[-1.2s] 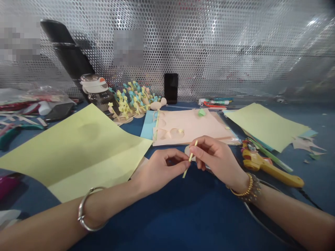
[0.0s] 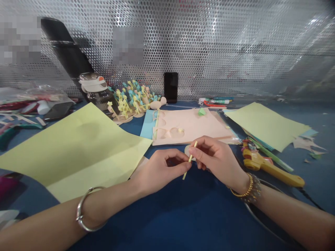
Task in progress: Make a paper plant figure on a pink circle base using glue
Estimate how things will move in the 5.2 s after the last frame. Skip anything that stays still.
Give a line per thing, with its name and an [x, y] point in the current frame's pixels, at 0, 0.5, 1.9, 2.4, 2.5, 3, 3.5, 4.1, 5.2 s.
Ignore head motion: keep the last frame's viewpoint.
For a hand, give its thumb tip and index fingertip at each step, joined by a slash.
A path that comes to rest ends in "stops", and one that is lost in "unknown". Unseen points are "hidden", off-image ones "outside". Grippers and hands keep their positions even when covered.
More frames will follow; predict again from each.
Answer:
thin rolled yellow paper stem: [190, 160] [185, 152] [178, 146] stops
left hand: [191, 165]/[190, 168] [189, 158]/[189, 160] [184, 148]/[180, 153] [184, 148]/[179, 153] [185, 149]/[179, 153] stops
right hand: [189, 150]/[192, 153] [193, 144]/[191, 143] [186, 165]/[187, 168] [186, 164]/[187, 167] [186, 164]/[188, 166] [185, 164]/[184, 165] [186, 164]/[185, 165] [185, 164]/[185, 164] [188, 167]/[186, 166]

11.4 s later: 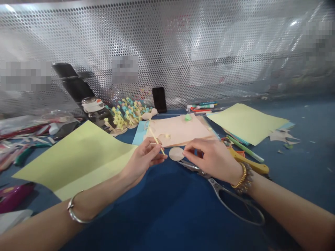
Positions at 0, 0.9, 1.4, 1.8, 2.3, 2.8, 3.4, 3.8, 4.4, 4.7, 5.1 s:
thin rolled yellow paper stem: [157, 142] [170, 146] [171, 148] [171, 151] [152, 140] [150, 142] [146, 143] stops
pink paper circle base: [176, 153] [176, 153] [176, 153] [176, 153] [176, 153] [176, 153] [171, 159] [159, 170] stops
yellow hot glue gun: [242, 159] [242, 159] [242, 159] [242, 159] [233, 156] [229, 155] [223, 155] [223, 155] [219, 150] [165, 135] [180, 147]
left hand: [162, 144]/[159, 148] [173, 147]/[173, 150] [176, 150]/[175, 155] [178, 153]/[176, 158] [156, 141]/[155, 146] [156, 142]/[154, 148] [151, 143]/[151, 149] [152, 144]/[151, 149] [151, 143]/[152, 151] [150, 143]/[151, 147] [148, 140]/[147, 146]
right hand: [186, 153]/[187, 156] [178, 162]/[179, 160] [180, 163]/[181, 164] [179, 168]/[184, 168] [233, 160]/[233, 154] unknown

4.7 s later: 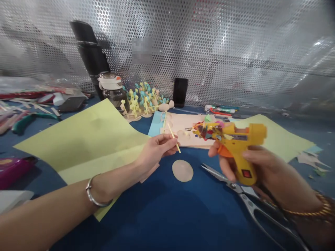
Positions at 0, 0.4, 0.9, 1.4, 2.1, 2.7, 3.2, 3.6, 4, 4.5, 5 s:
yellow hot glue gun: [237, 139] [230, 154] [225, 156] [222, 156] stops
right hand: [241, 152]/[217, 156] [218, 162]/[214, 172] [215, 166]/[214, 181] [211, 165]/[217, 184] [212, 166]/[221, 186] [212, 166]/[221, 186] [210, 164]/[221, 186] [210, 164]/[221, 186] [211, 164]/[222, 186] [212, 165]/[221, 185] [211, 164]/[218, 184]

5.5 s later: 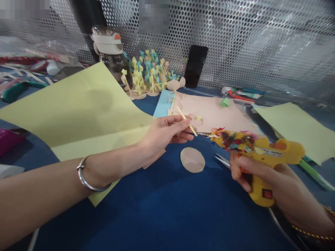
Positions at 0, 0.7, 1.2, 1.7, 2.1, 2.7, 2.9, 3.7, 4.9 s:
thin rolled yellow paper stem: [187, 121] [188, 122] [187, 122] [198, 135] [199, 137] [198, 138] [198, 138] [201, 141] [202, 143]
yellow hot glue gun: [262, 150] [261, 151] [277, 165] [294, 142] [285, 146] [286, 146] [284, 146] [288, 146] [302, 139]
left hand: [194, 120]/[192, 126] [195, 120]/[192, 127] [195, 120]/[190, 127] [204, 144]/[198, 144] [203, 147]/[198, 148] [203, 146]/[197, 147] [203, 147]/[198, 147] [203, 150]/[199, 151] [202, 153]/[198, 154]
right hand: [234, 157]/[238, 180] [233, 158]/[236, 180] [246, 180]/[248, 182] [266, 151]/[264, 164] [258, 153]/[256, 171] [257, 151]/[256, 170] [256, 151]/[256, 169] [258, 150]/[257, 168] [277, 143]/[260, 153]

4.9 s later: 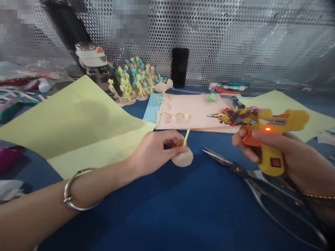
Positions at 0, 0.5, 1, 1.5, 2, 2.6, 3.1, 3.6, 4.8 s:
yellow hot glue gun: [266, 124] [302, 159] [293, 167] stops
left hand: [187, 148]/[184, 150] [188, 150]/[184, 150] [187, 151]/[183, 151] [187, 149]/[182, 152] [187, 151]/[182, 152] [171, 146]/[182, 146] [181, 151]/[184, 150] stops
right hand: [246, 130]/[237, 141] [301, 168]/[303, 153] [284, 159]/[285, 155] [184, 146]/[183, 135] [183, 142]/[184, 144] [184, 142]/[185, 144] [184, 141]/[185, 143] [183, 144]/[184, 144] [185, 147]/[181, 145]

